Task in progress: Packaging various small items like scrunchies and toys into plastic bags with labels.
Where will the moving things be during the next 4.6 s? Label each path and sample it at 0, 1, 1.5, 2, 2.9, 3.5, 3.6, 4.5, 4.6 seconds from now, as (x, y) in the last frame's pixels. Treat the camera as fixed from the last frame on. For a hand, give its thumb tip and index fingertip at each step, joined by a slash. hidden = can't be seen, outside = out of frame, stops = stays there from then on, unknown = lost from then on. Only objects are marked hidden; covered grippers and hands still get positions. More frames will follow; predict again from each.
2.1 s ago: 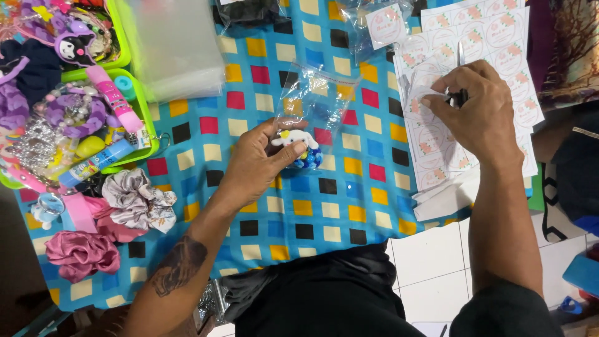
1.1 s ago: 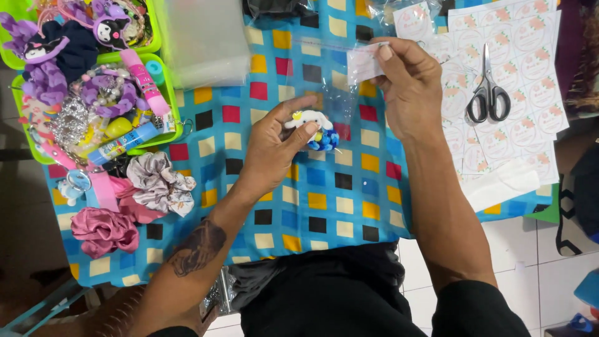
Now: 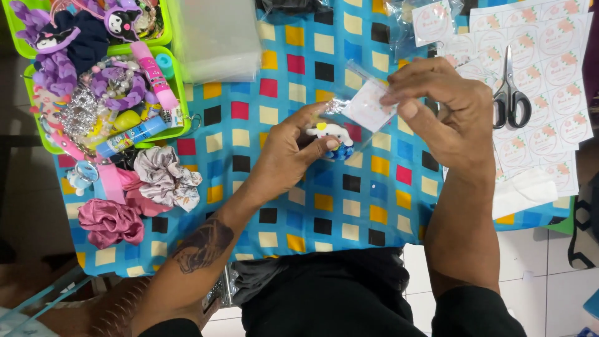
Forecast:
clear bag with white bunny toy on blue beads: (352, 117) (352, 135) (353, 133) (345, 123) (343, 122) (343, 123) (344, 122) (320, 103) (323, 100)
white floral paper label: (370, 105) (349, 137) (349, 138) (342, 131) (334, 131) (338, 134) (338, 134) (331, 128) (322, 123)
left hand: (337, 139)/(334, 103) (348, 158)/(337, 96) (346, 165)/(340, 95) (338, 148)/(321, 84) (336, 149)/(324, 88) (339, 151)/(329, 90) (339, 151)/(328, 90) (328, 128)/(320, 96) (305, 110)/(313, 98)
right hand: (400, 99)/(387, 104) (357, 127)/(362, 129) (359, 132)/(362, 126) (361, 122)/(378, 120) (358, 128)/(355, 123) (353, 123)/(360, 120) (358, 122)/(357, 117) (340, 111)/(344, 103) (339, 106)/(340, 105)

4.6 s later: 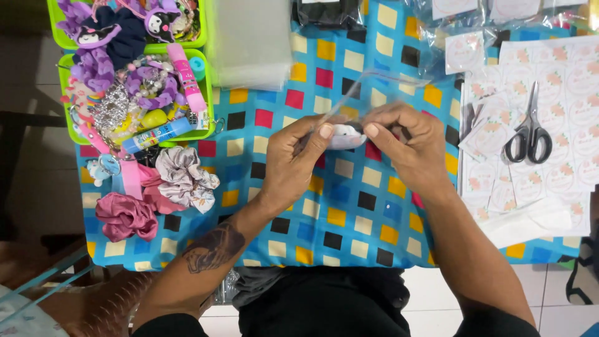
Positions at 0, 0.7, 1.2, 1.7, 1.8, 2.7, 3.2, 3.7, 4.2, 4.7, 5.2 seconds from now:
clear bag with white bunny toy on blue beads: (350, 119) (349, 118) (348, 114) (348, 102) (346, 113) (350, 127) (351, 119) (340, 108) (368, 70) (391, 15) (390, 17)
white floral paper label: (346, 141) (350, 137) (347, 141) (347, 132) (347, 132) (360, 133) (352, 123) (348, 112) (375, 68) (396, 12) (394, 15)
left hand: (333, 128)/(341, 116) (318, 118)/(308, 98) (307, 112)/(300, 104) (321, 116)/(319, 102) (318, 114)/(318, 103) (344, 144)/(314, 87) (344, 137)/(318, 89) (335, 127)/(305, 84) (333, 127)/(302, 81) (336, 132)/(334, 101) (337, 133)/(340, 106)
right hand: (365, 126)/(365, 125) (376, 111)/(370, 107) (377, 118)/(377, 110) (378, 117)/(380, 101) (378, 114)/(380, 104) (392, 113)/(393, 99) (369, 124)/(393, 81) (367, 122)/(387, 108) (390, 91)/(386, 79) (406, 38)/(404, 23) (406, 39)/(398, 20)

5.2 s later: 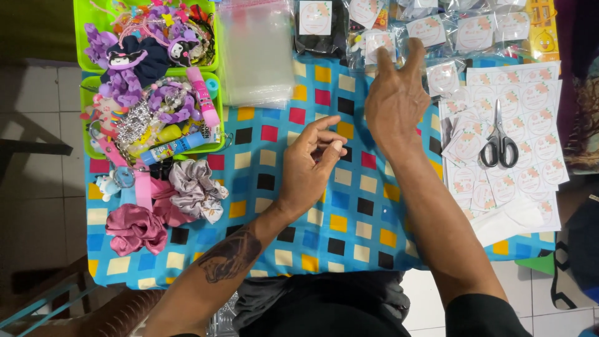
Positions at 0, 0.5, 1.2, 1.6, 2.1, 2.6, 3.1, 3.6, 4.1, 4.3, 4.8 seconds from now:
clear plastic bag: hidden hidden (270, 64) (322, 130) (345, 157) (342, 170) (343, 167) (339, 188) (362, 182) (352, 188) (341, 198)
pale floral satin scrunchie: (197, 189) (197, 189) (197, 189) (197, 189) (197, 189) (197, 189) (197, 189) (197, 189) (197, 189) (197, 189) (322, 111)
left hand: (340, 142)/(340, 119) (336, 141)/(342, 137) (337, 142)/(334, 134) (263, 108)/(320, 100) (344, 151)/(348, 138) (355, 169)/(356, 151) (351, 175)/(350, 148) (351, 163)/(351, 129) (345, 163)/(343, 164) (351, 166)/(347, 165) (353, 164)/(348, 162)
right hand: (390, 66)/(382, 51) (340, 103)/(336, 99) (276, 85)/(290, 86) (328, 129)/(332, 134) (384, 120)/(385, 96) (360, 146)/(361, 141) (366, 143)/(367, 138) (360, 158)/(357, 161) (222, 202)/(231, 169) (199, 198)/(201, 156) (333, 103)/(334, 102)

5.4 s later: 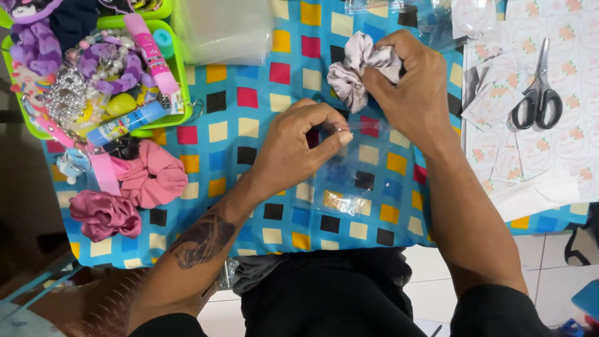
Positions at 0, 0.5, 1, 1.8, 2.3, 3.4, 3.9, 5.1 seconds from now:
clear plastic bag: (350, 168) (343, 172) (334, 159) (328, 160) (339, 147) (341, 142) (339, 143) (349, 109)
pale floral satin scrunchie: (363, 70) (372, 75) (355, 96) (344, 136) (346, 126) (338, 138) (334, 150) (334, 133)
left hand: (351, 134)/(345, 138) (349, 134)/(345, 135) (336, 117)/(329, 114) (328, 110)/(323, 114) (354, 151)/(347, 114) (355, 155)/(348, 99) (357, 155)/(346, 94) (341, 135)/(336, 91)
right hand: (372, 64)/(381, 67) (379, 73)/(380, 26) (343, 125)/(341, 58) (346, 139)/(335, 109) (351, 122)/(338, 95) (348, 128)/(335, 101) (344, 137)/(346, 131) (385, 72)/(393, 58)

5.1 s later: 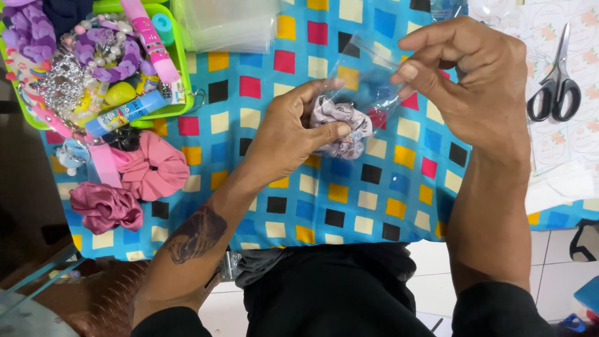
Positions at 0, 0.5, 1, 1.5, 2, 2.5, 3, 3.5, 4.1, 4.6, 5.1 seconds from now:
clear plastic bag: (358, 101) (358, 95) (358, 98) (359, 96) (368, 99) (366, 101) (366, 116) (374, 110) (369, 110) (370, 117) (367, 117)
white floral paper label: hidden hidden (516, 98) (399, 39) (414, 18) (380, 81) (368, 108) (371, 117) (363, 126) (355, 133) (360, 134)
left hand: (348, 128)/(344, 82) (350, 128)/(349, 81) (353, 128)/(349, 80) (354, 127)/(354, 80) (349, 122)/(358, 97) (350, 120)/(354, 91) (353, 123)/(354, 118) (355, 143)/(355, 75) (351, 149)/(355, 84) (355, 148)/(357, 90) (357, 145)/(359, 90)
right hand: (397, 62)/(405, 46) (553, 44)/(552, 32) (524, 94)/(535, 84) (403, 44)/(415, 51) (433, 26)/(429, 18) (421, 70)/(400, 72) (375, 110)/(383, 82) (383, 116)/(389, 106) (377, 120)/(383, 114) (367, 129)/(365, 119) (372, 128)/(369, 124)

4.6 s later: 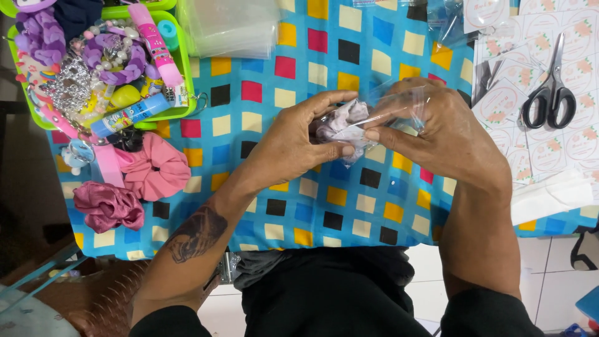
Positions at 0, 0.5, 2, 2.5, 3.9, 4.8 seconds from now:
clear plastic bag: (369, 122) (366, 122) (329, 78) (327, 69) (334, 101) (319, 87)
pale floral satin scrunchie: (341, 127) (340, 128) (325, 105) (325, 94) (332, 101) (315, 88)
white floral paper label: (354, 137) (359, 138) (325, 113) (323, 100) (332, 102) (323, 85)
left hand: (354, 152)/(356, 94) (355, 149)/(358, 95) (283, 71)/(261, 58) (296, 75)/(298, 63) (334, 94)/(324, 88) (319, 80)/(311, 78)
right hand: (366, 133)/(364, 124) (370, 132)/(367, 129) (363, 86)/(364, 72) (369, 73)/(364, 71) (338, 105)/(349, 93) (351, 88)/(373, 46)

